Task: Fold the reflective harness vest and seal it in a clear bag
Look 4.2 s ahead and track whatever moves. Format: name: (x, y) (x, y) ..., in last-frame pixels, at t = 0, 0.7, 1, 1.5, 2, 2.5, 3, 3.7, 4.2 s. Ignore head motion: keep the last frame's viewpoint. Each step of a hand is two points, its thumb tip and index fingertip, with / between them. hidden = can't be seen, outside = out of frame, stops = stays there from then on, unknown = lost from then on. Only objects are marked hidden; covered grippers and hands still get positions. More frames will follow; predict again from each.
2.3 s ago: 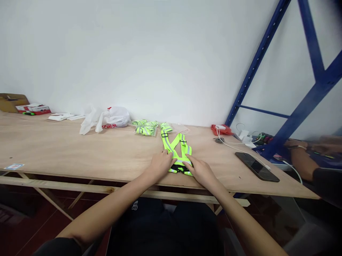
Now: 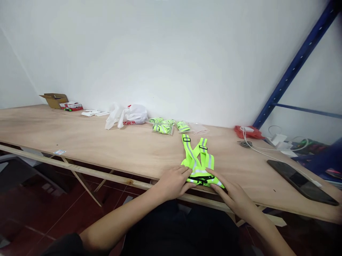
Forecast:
neon yellow reflective harness vest: (199, 167) (200, 165) (200, 163) (199, 161) (200, 168) (200, 168) (200, 168) (196, 171) (198, 175)
left hand: (195, 185)/(194, 174) (197, 179)/(192, 177) (198, 166)/(197, 168) (195, 159)/(193, 157) (199, 190)/(197, 174) (194, 176)/(192, 171) (196, 161)/(196, 159) (192, 184)/(193, 170) (192, 182)/(195, 173)
right hand: (212, 183)/(204, 170) (209, 182)/(203, 175) (208, 170)/(203, 163) (206, 163)/(203, 157) (204, 188)/(203, 170) (208, 180)/(204, 175) (207, 166)/(207, 164) (200, 189)/(202, 170) (204, 185)/(202, 174)

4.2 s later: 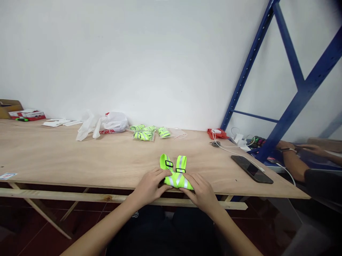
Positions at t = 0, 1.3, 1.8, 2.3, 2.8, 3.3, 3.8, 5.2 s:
neon yellow reflective harness vest: (176, 177) (174, 169) (175, 169) (175, 168) (176, 170) (175, 171) (185, 172) (215, 165)
clear zip bag: (179, 134) (179, 134) (179, 134) (179, 134) (179, 134) (179, 134) (179, 134) (194, 149)
left hand: (171, 186)/(173, 176) (168, 162)/(160, 163) (169, 161)/(166, 161) (170, 161)/(170, 161) (172, 163)/(173, 164) (172, 166)/(172, 164) (186, 166)/(186, 158) (194, 155)/(188, 154)
right hand: (182, 186)/(180, 176) (176, 161)/(182, 166) (178, 163)/(179, 163) (178, 162)/(177, 164) (177, 161)/(180, 166) (170, 180)/(169, 158) (183, 177)/(181, 159) (214, 171)/(216, 159)

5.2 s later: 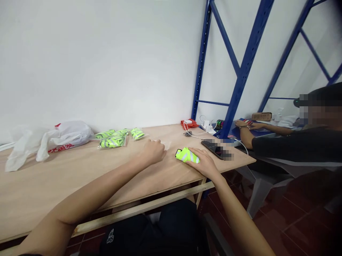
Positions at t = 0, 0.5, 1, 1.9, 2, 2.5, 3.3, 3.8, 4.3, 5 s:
neon yellow reflective harness vest: (188, 156) (188, 157) (182, 161) (167, 168) (166, 168) (168, 168) (165, 171) (163, 167) (161, 169) (153, 167)
clear zip bag: (165, 146) (163, 157) (155, 162) (151, 166) (152, 165) (152, 165) (152, 167) (151, 166) (152, 167) (148, 166)
left hand: (166, 151)/(162, 151) (165, 169)/(172, 147) (161, 173)/(167, 147) (165, 183)/(170, 155) (165, 182)/(171, 155) (164, 184)/(169, 156) (165, 187)/(175, 159) (166, 185)/(172, 153) (167, 185)/(175, 156) (168, 188)/(175, 158)
right hand: (188, 161)/(187, 149) (188, 161)/(187, 149) (182, 165)/(180, 152) (168, 173)/(166, 160) (167, 172)/(166, 159) (167, 173)/(172, 157) (169, 175)/(167, 164) (169, 171)/(176, 171) (169, 175)/(170, 176) (169, 180)/(160, 170)

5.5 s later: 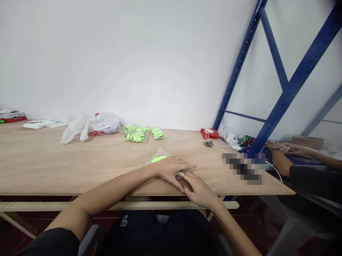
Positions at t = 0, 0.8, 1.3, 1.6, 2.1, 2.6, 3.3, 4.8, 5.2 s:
neon yellow reflective harness vest: (168, 166) (168, 165) (164, 161) (164, 160) (163, 158) (166, 152) (168, 162) (170, 165) (169, 166)
clear zip bag: (167, 164) (166, 164) (163, 161) (163, 161) (163, 158) (166, 152) (168, 159) (170, 162) (169, 163)
left hand: (184, 195)/(197, 167) (178, 189)/(189, 168) (172, 181)/(179, 168) (173, 182)/(163, 175) (162, 163)/(159, 165) (161, 146)/(155, 151) (168, 142)/(164, 143) (171, 148)/(177, 151) (173, 155)/(178, 145)
right hand: (184, 186)/(175, 177) (182, 182)/(171, 178) (181, 185)/(167, 170) (180, 185)/(168, 168) (176, 171)/(165, 161) (174, 155)/(173, 158) (176, 143)/(177, 145) (175, 140)/(172, 147) (172, 156)/(174, 156)

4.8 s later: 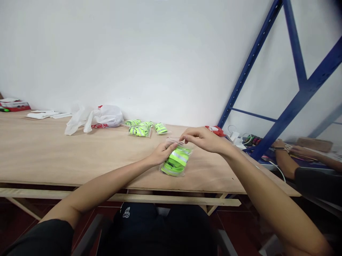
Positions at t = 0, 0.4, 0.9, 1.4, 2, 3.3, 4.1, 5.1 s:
neon yellow reflective harness vest: (176, 161) (175, 162) (174, 163) (174, 162) (175, 163) (177, 160) (190, 164) (186, 165)
clear zip bag: (176, 158) (175, 159) (175, 159) (175, 159) (176, 161) (177, 157) (190, 160) (186, 162)
left hand: (178, 144)/(183, 147) (180, 151)/(184, 141) (178, 163)/(182, 147) (179, 155)/(179, 151) (180, 159)/(180, 152) (182, 142)/(183, 144) (180, 143)/(179, 144) (184, 144)/(181, 146)
right hand: (183, 136)/(179, 143) (179, 153)/(180, 152) (177, 156)/(179, 152) (184, 149)/(184, 151) (183, 150)/(178, 152) (191, 144)/(192, 146) (209, 147)/(209, 149) (201, 148)/(201, 150)

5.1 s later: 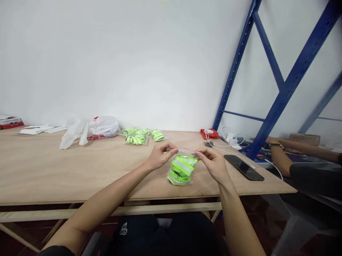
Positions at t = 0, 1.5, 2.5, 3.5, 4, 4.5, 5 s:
neon yellow reflective harness vest: (182, 170) (180, 173) (180, 173) (181, 170) (181, 169) (176, 160) (174, 162)
clear zip bag: (182, 167) (180, 171) (180, 171) (181, 168) (181, 167) (175, 160) (174, 163)
left hand: (179, 150)/(177, 152) (185, 157)/(184, 157) (184, 158)/(183, 157) (175, 152)/(178, 151) (177, 175)/(183, 160) unknown
right hand: (195, 152)/(196, 154) (186, 157)/(185, 156) (184, 157)/(184, 157) (193, 156)/(190, 153) (194, 153)/(190, 152) (188, 159)/(186, 161) (177, 166)/(179, 172)

